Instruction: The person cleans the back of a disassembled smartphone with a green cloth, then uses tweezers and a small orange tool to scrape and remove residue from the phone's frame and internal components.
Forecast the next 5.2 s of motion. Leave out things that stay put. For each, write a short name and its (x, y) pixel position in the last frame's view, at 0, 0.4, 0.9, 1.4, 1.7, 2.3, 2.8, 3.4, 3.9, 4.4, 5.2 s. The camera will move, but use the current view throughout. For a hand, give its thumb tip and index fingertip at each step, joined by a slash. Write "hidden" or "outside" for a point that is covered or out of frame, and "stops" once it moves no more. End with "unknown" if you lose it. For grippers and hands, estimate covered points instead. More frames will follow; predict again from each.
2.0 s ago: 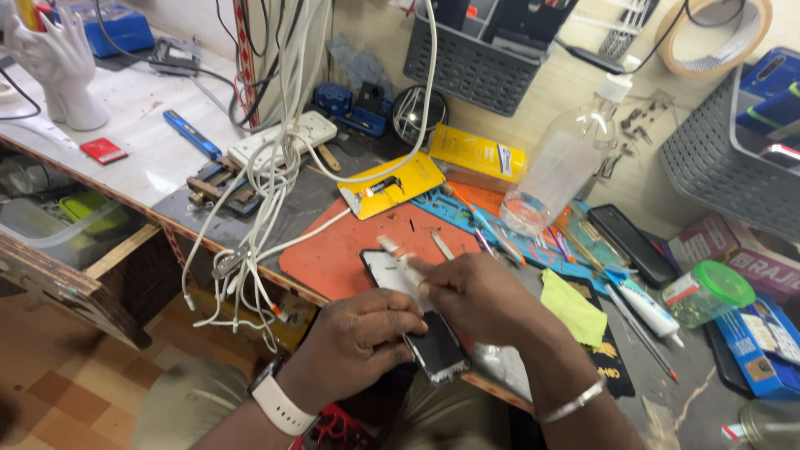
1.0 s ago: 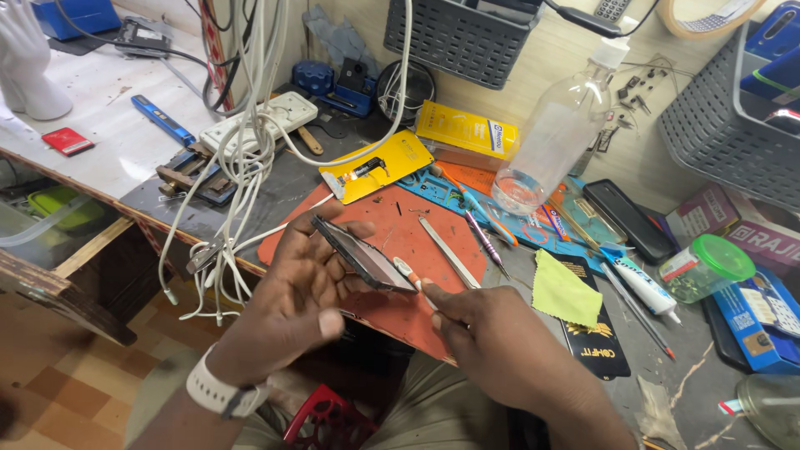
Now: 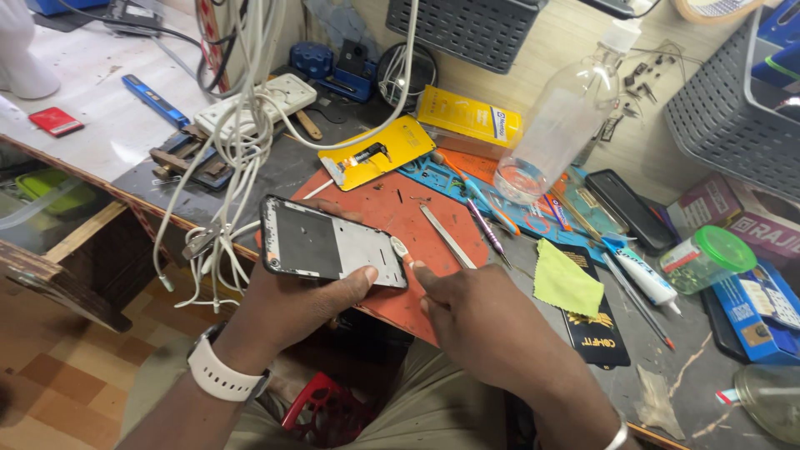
orange and white toothbrush: (416, 275) (420, 279) (427, 301) (419, 268) (433, 293) (417, 282) (420, 297) (404, 260) (397, 258) (399, 266) (411, 269)
right hand: (432, 307)/(429, 296) (440, 316)/(451, 325) (438, 317)/(457, 338) (430, 306)/(455, 315) (446, 326)/(464, 333) (421, 309)/(422, 298) (430, 321)/(444, 333) (400, 282)/(409, 291) (401, 285)/(401, 291) (409, 290)/(400, 271) (424, 305)/(415, 270)

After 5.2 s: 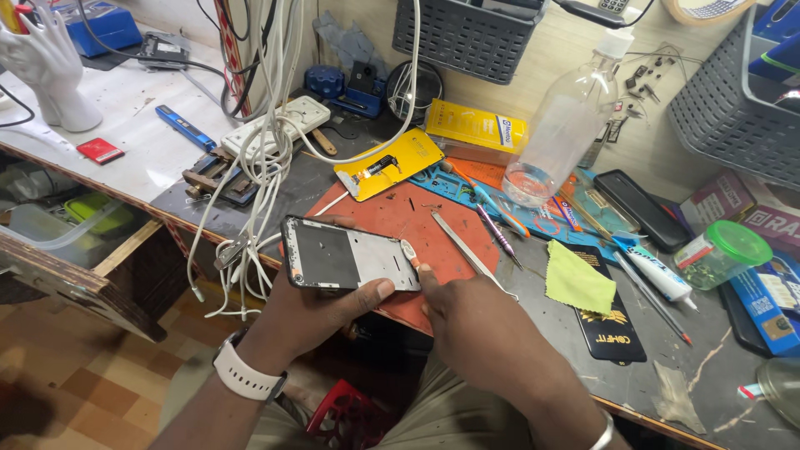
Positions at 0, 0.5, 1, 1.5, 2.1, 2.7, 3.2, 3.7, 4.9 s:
disassembled smartphone frame: (350, 256) (352, 263) (349, 268) (349, 264) (391, 244) (399, 269) (397, 279) (398, 280) (401, 285)
orange and white toothbrush: (422, 278) (436, 300) (439, 307) (404, 268) (459, 289) (431, 262) (422, 236) (425, 240) (439, 223)
left hand: (381, 290)/(354, 228) (385, 297)/(365, 241) (388, 301)/(364, 243) (385, 314)/(364, 250) (380, 225)/(397, 222) (397, 235)/(410, 235) (396, 241)/(413, 237) (397, 243)/(413, 239) (402, 247)/(418, 243)
right hand: (436, 312)/(427, 279) (447, 323)/(465, 336) (450, 327)/(477, 361) (406, 302)/(407, 305) (468, 327)/(460, 274) (448, 303)/(436, 256) (434, 267)/(427, 225) (431, 276)/(427, 222) (439, 270)/(437, 217)

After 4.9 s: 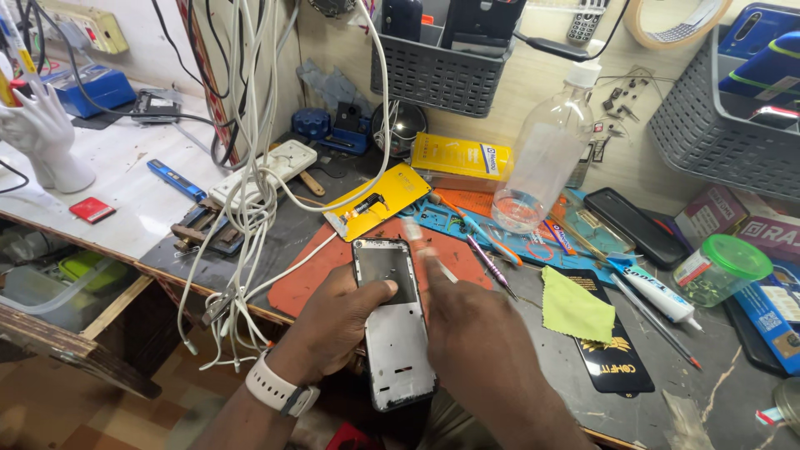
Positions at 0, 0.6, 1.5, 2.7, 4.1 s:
disassembled smartphone frame: (392, 324) (392, 323) (391, 322) (386, 329) (377, 285)
orange and white toothbrush: (425, 260) (408, 269) (410, 270) (456, 265) (480, 347)
left hand: (391, 285)/(407, 280) (393, 285)/(408, 285) (393, 287)/(404, 289) (387, 290)/(397, 297) (385, 288)/(396, 265)
right hand: (428, 308)/(423, 254) (422, 307)/(420, 259) (418, 308)/(410, 262) (453, 288)/(461, 245) (494, 391)/(485, 336)

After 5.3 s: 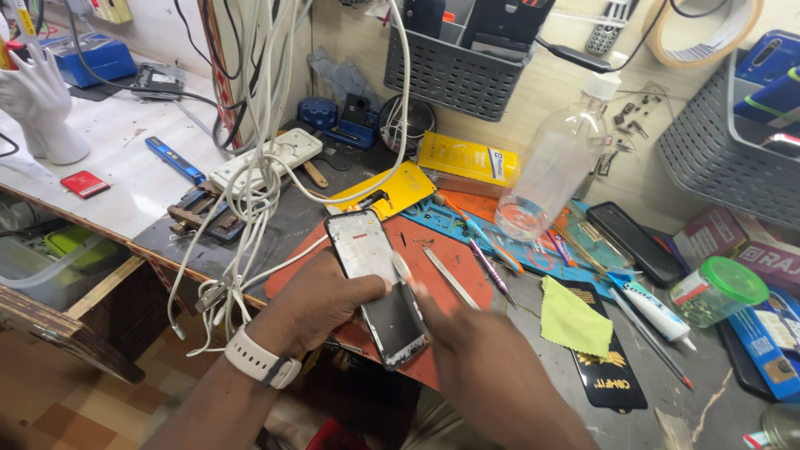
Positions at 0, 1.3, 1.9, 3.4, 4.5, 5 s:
disassembled smartphone frame: (376, 286) (374, 281) (370, 286) (368, 278) (362, 274) (352, 259)
orange and white toothbrush: (419, 300) (416, 275) (415, 293) (460, 383) (454, 309) (449, 351)
left hand: (382, 289)/(396, 268) (379, 285)/(394, 255) (376, 291)/(391, 264) (377, 286)/(388, 262) (368, 271)/(373, 249) (366, 278)/(369, 252)
right hand: (443, 343)/(421, 289) (442, 317)/(418, 277) (445, 334)/(414, 285) (474, 433)/(457, 366) (478, 346)/(461, 310) (480, 305)/(486, 271)

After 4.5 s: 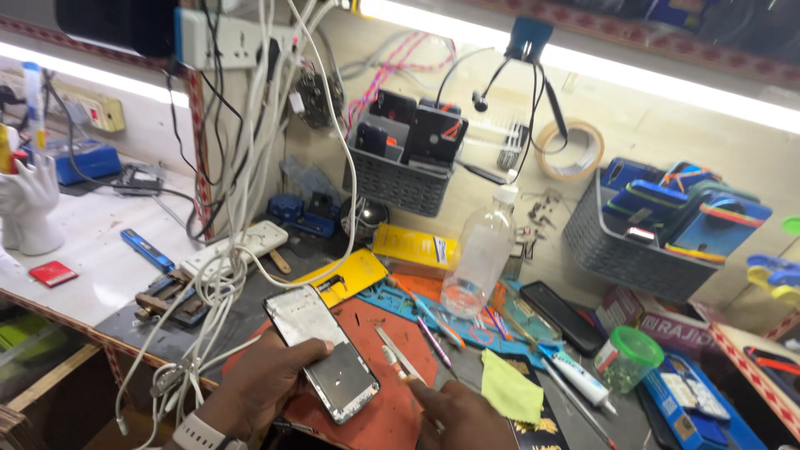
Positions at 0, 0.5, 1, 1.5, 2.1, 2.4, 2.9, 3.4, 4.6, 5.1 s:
disassembled smartphone frame: (321, 351) (311, 337) (323, 329) (331, 418) (330, 413) (333, 403) (355, 388) (348, 377) stops
orange and white toothbrush: (408, 381) (401, 422) (401, 422) (401, 422) (401, 422) (407, 414) (416, 391) (404, 371) stops
yellow-backed phone display: (340, 278) (340, 278) (340, 278) (340, 278) (340, 278) (340, 278) (340, 278) (342, 280) outside hidden
left hand: (325, 345)/(332, 325) (323, 352)/(327, 328) (338, 362)/(343, 341) (319, 419)/(330, 392) (326, 429)/(329, 384) (324, 422)/(331, 372) outside/(349, 377) (335, 305)/(324, 263) outside outside
right hand: (431, 418)/(414, 383) (425, 372)/(430, 341) (401, 332)/(405, 317) (400, 344)/(403, 329) (386, 411)/(390, 375) (395, 401)/(391, 384) (407, 387)/(404, 371) (439, 314)/(448, 318) (420, 316)/(432, 312) (436, 305)/(443, 305)

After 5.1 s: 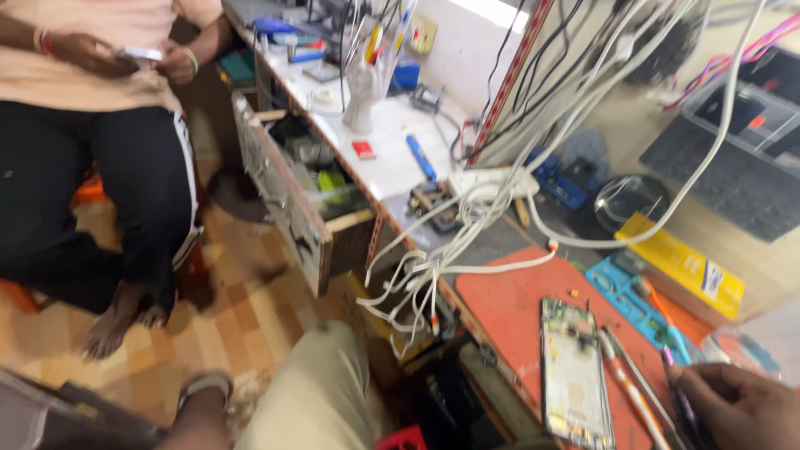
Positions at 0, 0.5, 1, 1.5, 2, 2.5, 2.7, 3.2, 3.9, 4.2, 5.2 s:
disassembled smartphone frame: (574, 373) (574, 373) (574, 373) (574, 373) (574, 373) (574, 373) (574, 373) (574, 373) (601, 364) (609, 367) (619, 367)
orange and white toothbrush: (634, 394) (634, 394) (634, 394) (634, 394) (634, 394) (634, 394) (634, 394) (634, 394) (680, 406) (663, 401) (660, 375)
wooden drawer: (302, 194) (302, 194) (293, 208) (316, 194) (381, 241) stops
left hand: (233, 311)/(222, 313) (268, 258)/(250, 250) (271, 227)/(256, 227) (316, 202)/(291, 203) (320, 245)/(322, 244) (589, 263)/(569, 261) (559, 220)/(556, 212) (558, 232)/(554, 216) (599, 217)/(601, 214) (614, 238)/(618, 237) (535, 366)/(535, 355)
right hand: (681, 372)/(687, 377) (689, 390)/(696, 397) (660, 401)/(668, 408) (648, 375)/(661, 377) (660, 397)/(666, 396) (664, 412)/(667, 411) (667, 411)/(669, 412) (633, 422)/(646, 415) (576, 442)/(585, 414) (646, 403)/(659, 396) (664, 401)/(674, 368)

